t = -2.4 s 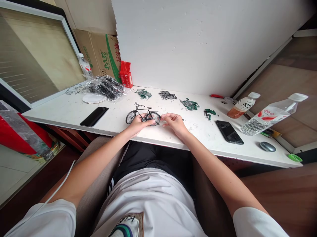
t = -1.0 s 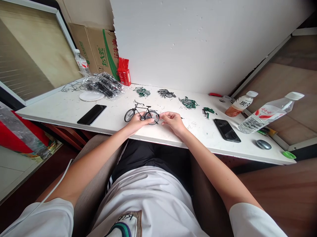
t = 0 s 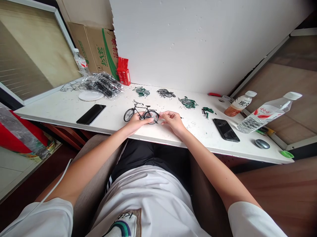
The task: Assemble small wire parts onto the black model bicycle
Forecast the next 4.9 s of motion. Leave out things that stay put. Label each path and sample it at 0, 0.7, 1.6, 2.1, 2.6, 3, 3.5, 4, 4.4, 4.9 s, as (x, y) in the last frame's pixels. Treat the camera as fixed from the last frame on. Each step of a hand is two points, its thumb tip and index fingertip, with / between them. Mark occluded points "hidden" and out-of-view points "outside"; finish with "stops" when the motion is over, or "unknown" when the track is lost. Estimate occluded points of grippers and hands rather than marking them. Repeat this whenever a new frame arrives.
black model bicycle: (141, 114) (141, 114) (141, 114) (141, 114) (141, 114) (141, 115) (142, 116) (143, 116) (142, 114) (132, 108)
left hand: (154, 120)/(152, 116) (153, 120)/(153, 115) (154, 120)/(154, 115) (154, 119)/(152, 115) (153, 120)/(152, 116) (154, 120)/(153, 116) (155, 123)/(154, 117) (155, 125)/(155, 118) (154, 121)/(153, 116) (145, 115)/(144, 111)
right hand: (160, 114)/(160, 116) (159, 114)/(159, 117) (159, 115)/(161, 114) (159, 116)/(159, 116) (161, 122)/(157, 122) (160, 119)/(157, 121) (159, 120)/(156, 122) (160, 122)/(157, 124) (168, 111)/(167, 112) (164, 112)/(161, 113)

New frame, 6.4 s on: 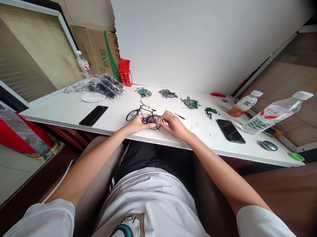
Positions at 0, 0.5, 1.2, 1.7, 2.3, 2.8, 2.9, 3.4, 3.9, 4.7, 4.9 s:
small black screwdriver: (179, 116) (179, 116) (179, 116) (179, 116) (179, 116) (179, 116) (179, 116) (179, 116) (179, 114) (179, 112) (178, 105)
right hand: (158, 123)/(157, 123) (158, 124)/(157, 124) (158, 124)/(157, 124) (158, 124)/(158, 125) (159, 124)/(158, 125) (158, 124)/(158, 125) (158, 123)/(158, 125) (157, 124)/(158, 125) (161, 120)/(161, 121) (181, 113)/(178, 114) (178, 107)/(175, 108)

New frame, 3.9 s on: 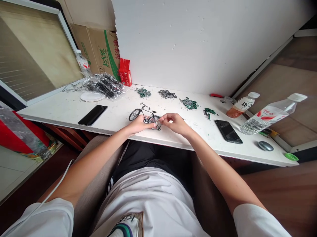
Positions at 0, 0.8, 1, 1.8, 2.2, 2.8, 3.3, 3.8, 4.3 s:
small black screwdriver: (178, 115) (178, 112) (177, 106) (164, 118) (164, 117) (161, 118) (160, 120) stops
left hand: (158, 126)/(156, 123) (158, 125)/(154, 122) (158, 123)/(154, 120) (154, 119)/(151, 117) stops
right hand: (160, 121)/(160, 122) (180, 114)/(177, 115) (177, 108)/(175, 108) (167, 117)/(160, 117) (166, 116)/(161, 117) (166, 118)/(159, 118) (166, 120)/(158, 120) (159, 121)/(160, 123) (156, 123)/(158, 121)

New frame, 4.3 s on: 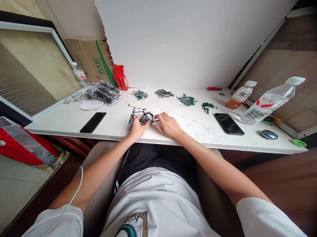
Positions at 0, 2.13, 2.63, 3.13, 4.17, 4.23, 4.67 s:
small black screwdriver: (156, 120) (157, 120) (158, 120) (158, 121) (160, 114) (164, 112) hidden
right hand: (154, 123)/(156, 121) (156, 121)/(158, 121) (155, 120)/(159, 121) (155, 121)/(160, 125) (160, 114)/(159, 120) (164, 110)/(163, 115) (213, 111)/(216, 109)

